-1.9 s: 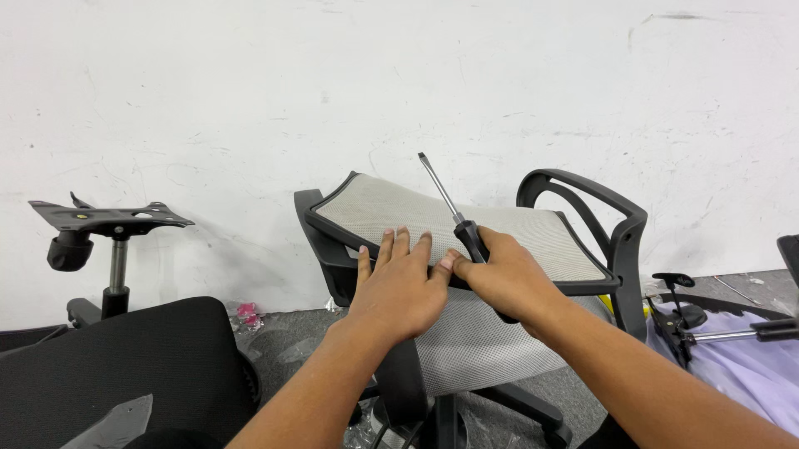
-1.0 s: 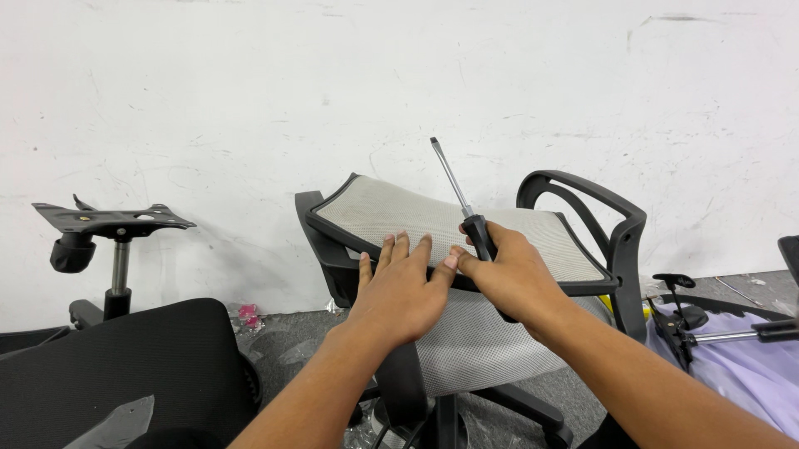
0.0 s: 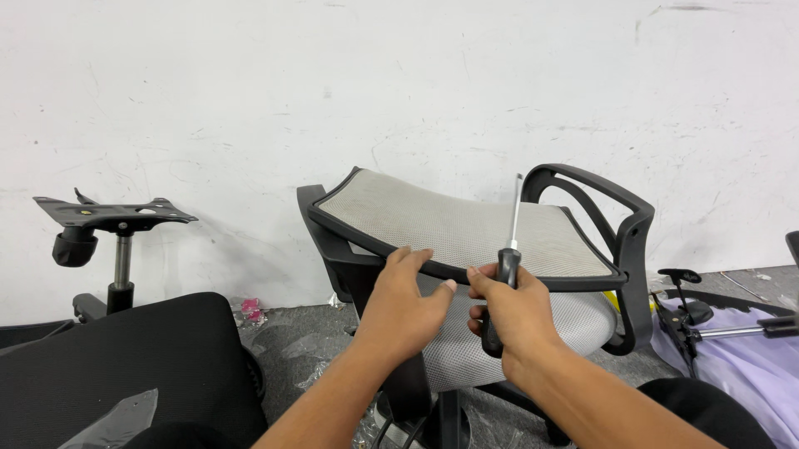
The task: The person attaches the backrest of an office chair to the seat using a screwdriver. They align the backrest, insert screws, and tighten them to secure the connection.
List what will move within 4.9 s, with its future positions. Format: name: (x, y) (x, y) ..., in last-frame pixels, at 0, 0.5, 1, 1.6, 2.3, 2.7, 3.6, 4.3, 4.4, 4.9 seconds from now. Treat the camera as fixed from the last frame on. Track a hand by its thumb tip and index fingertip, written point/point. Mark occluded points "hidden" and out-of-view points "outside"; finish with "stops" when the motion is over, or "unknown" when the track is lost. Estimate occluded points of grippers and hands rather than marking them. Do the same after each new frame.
black-handled screwdriver: (508, 262) (574, 302) (602, 303) (591, 303) (590, 248) (585, 253) (605, 239) (618, 154) (647, 104) (603, 99)
grey mesh backrest with black frame: (462, 234) (469, 237) (460, 240) (444, 238) (470, 165) (469, 157) (485, 135) (505, 69) (497, 56) (506, 56)
left hand: (449, 285)/(424, 252) (351, 196)/(338, 180) (373, 183)/(352, 189) (336, 164)/(323, 173) (378, 129)/(367, 168) (371, 148)/(358, 186) (382, 113)/(383, 143) (388, 107)/(415, 112) (396, 107)/(429, 112) (437, 192)/(426, 215)
right hand: (468, 269)/(477, 277) (522, 283)/(545, 303) (549, 278)/(571, 299) (539, 293)/(567, 303) (552, 250)/(564, 253) (548, 256)/(561, 257) (568, 239)/(571, 242) (560, 143)/(554, 145) (576, 115)/(585, 107) outside

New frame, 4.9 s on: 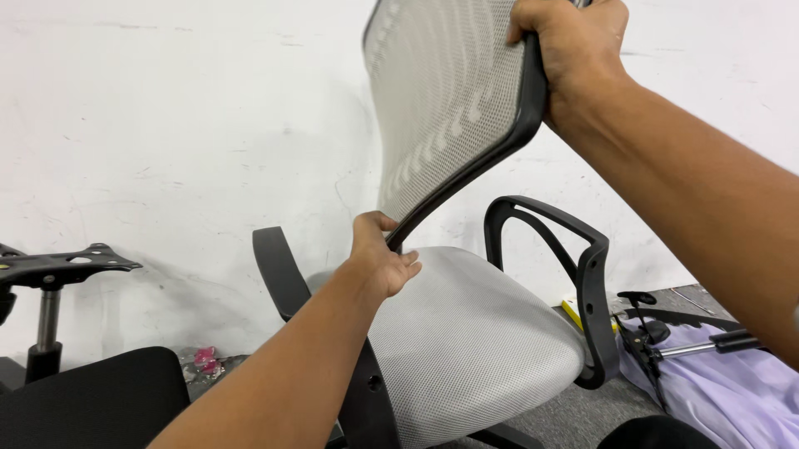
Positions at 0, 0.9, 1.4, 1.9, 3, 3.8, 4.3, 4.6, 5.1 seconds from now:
black-handled screwdriver: (542, 133) (484, 125) (488, 272) (501, 285) (508, 325) (519, 326) (520, 346) (455, 344) (384, 394)
grey mesh backrest with black frame: (449, 94) (380, 129) (403, 125) (432, 157) (448, 179) (450, 174) (449, 184) (437, 196) (438, 202)
left hand: (393, 224)/(386, 244) (346, 118)/(347, 131) (317, 78)/(315, 85) (334, 91)/(334, 87) (340, 114)/(339, 112) (342, 149)/(338, 137) (322, 270)/(312, 266) (322, 270)/(309, 261) (324, 264)/(305, 246)
right hand: (512, 32)/(543, 16) (452, 140)/(451, 148) (463, 274)/(470, 275) (471, 285)/(472, 295) (470, 324)/(470, 334) (475, 334)/(484, 344) (483, 338)/(498, 364) (442, 352)/(441, 360) (380, 416)/(390, 393)

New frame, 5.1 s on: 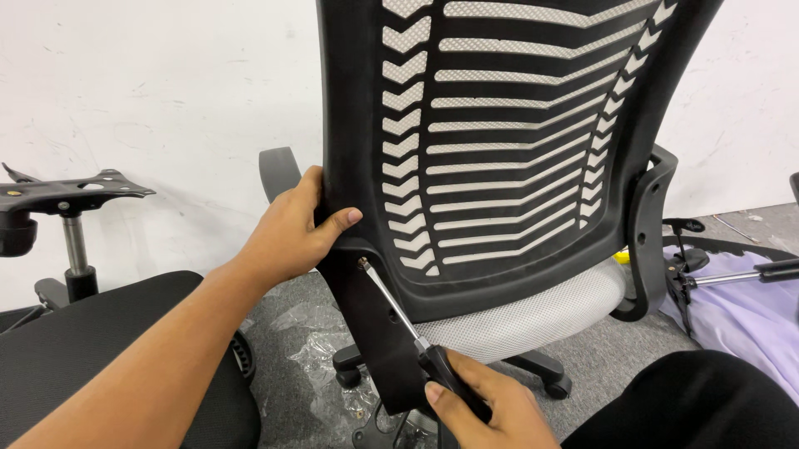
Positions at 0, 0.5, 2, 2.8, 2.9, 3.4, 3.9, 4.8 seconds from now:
black-handled screwdriver: (432, 358) (456, 287) (426, 305) (436, 347) (433, 344) (434, 334) (443, 330) (523, 339)
grey mesh backrest with black frame: (502, 131) (505, 126) (504, 140) (504, 128) (505, 124) (504, 123) (508, 125) (515, 142)
left hand: (359, 211)/(332, 189) (354, 216)/(313, 197) (362, 198)/(344, 186) (349, 205)/(329, 197) (344, 207)/(325, 201) (342, 207)/(329, 205) (352, 207)/(330, 215) (395, 224)/(368, 225)
right hand: (431, 384)/(436, 355) (427, 309)/(445, 323) (426, 327)/(415, 323) (445, 385)/(450, 346) (437, 379)/(440, 338) (440, 370)/(448, 331) (464, 381)/(471, 338) (543, 382)/(543, 349)

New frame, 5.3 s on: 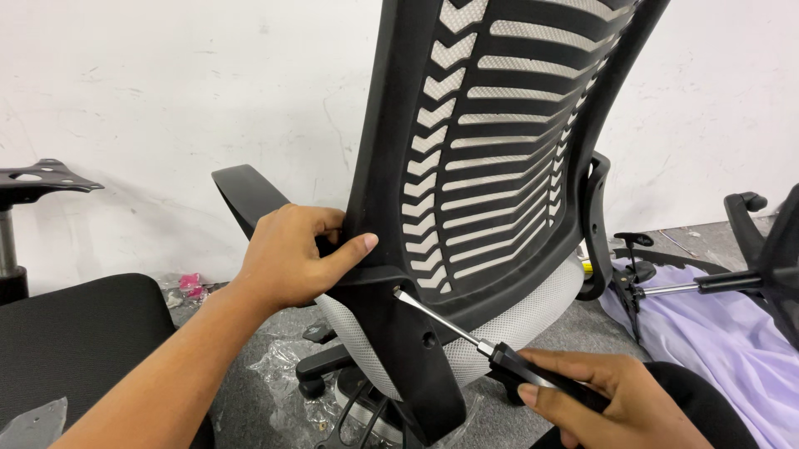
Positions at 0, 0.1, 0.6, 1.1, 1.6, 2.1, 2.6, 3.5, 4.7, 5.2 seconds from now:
black-handled screwdriver: (502, 357) (502, 357) (502, 358) (501, 340) (532, 336) (544, 334) (547, 332) (556, 333) (556, 333) (551, 320)
grey mesh backrest with black frame: (497, 143) (496, 145) (496, 151) (494, 135) (501, 130) (489, 158) (488, 169) (488, 185) (513, 142) (514, 140)
office chair with grey seat and armrests: (443, 334) (444, 335) (449, 338) (443, 334) (432, 334) (426, 331) (421, 321) (416, 331) (418, 318) (418, 317)
left hand: (371, 242)/(347, 245) (369, 247)/(332, 257) (370, 247)/(347, 240) (372, 235)/(341, 239) (392, 235)/(353, 249) (402, 226)/(358, 247) (411, 229)/(375, 243) (419, 223)/(377, 246) (425, 214)/(387, 243) (420, 215)/(384, 241)
right hand: (526, 395)/(527, 372) (530, 396)/(528, 369) (526, 398)/(522, 362) (515, 369)/(519, 333) (548, 357)/(548, 329) (564, 360)/(562, 335) (564, 356)/(568, 333) (576, 362)/(584, 332) (587, 361)/(579, 347) (573, 322)/(589, 352)

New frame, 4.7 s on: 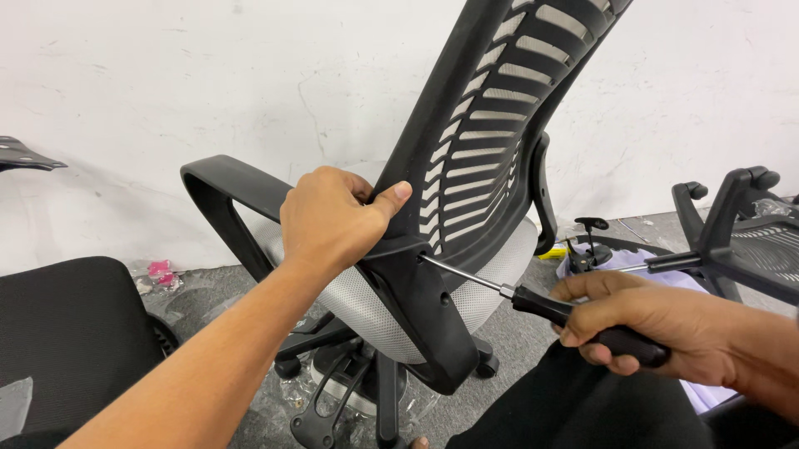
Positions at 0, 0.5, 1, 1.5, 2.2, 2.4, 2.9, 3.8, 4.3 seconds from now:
black-handled screwdriver: (527, 301) (523, 288) (518, 282) (516, 286) (512, 289) (511, 292) stops
left hand: (408, 189)/(372, 218) (403, 191)/(369, 217) stops
right hand: (554, 322)/(548, 314) (542, 289)/(556, 317) (543, 304)/(545, 288) (545, 311)/(548, 311) (554, 314)/(546, 307) (537, 306)/(535, 304) (533, 314)/(535, 310) (543, 296)/(542, 330) (533, 307)/(536, 313)

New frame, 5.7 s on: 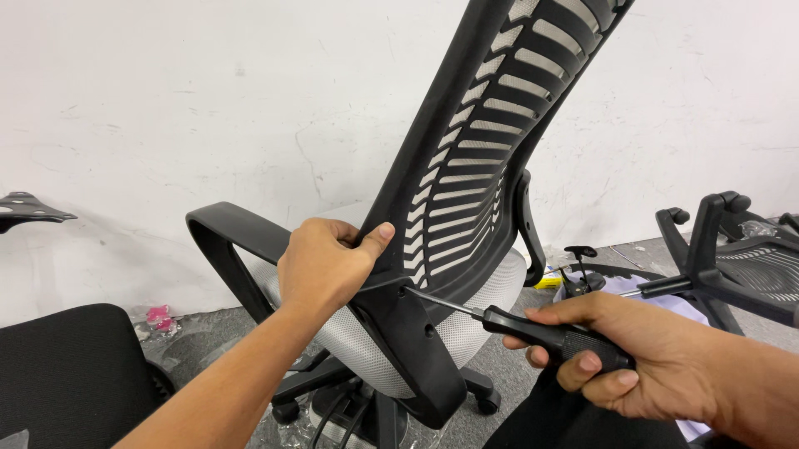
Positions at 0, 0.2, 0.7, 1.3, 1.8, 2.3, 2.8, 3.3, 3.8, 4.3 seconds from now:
black-handled screwdriver: (498, 321) (498, 318) (493, 333) (490, 325) (494, 323) (491, 326) (489, 333) (493, 320) (484, 313) (480, 318)
left hand: (392, 228)/(361, 250) (392, 226)/(361, 248) (391, 225)/(362, 252) (387, 225)/(361, 253) (387, 227)/(359, 257) (387, 225)/(361, 253) (387, 221)/(358, 251) (393, 223)/(360, 259) (396, 233)/(357, 256) (355, 250)/(333, 235)
right hand: (533, 315)/(523, 342) (532, 344)/(532, 323) (527, 358)/(529, 356) (530, 344)/(528, 346) (527, 320)/(525, 344) (519, 309)/(521, 347) (522, 341)/(524, 361) (520, 331)/(519, 331) (507, 325)/(507, 329) (504, 303)/(505, 329)

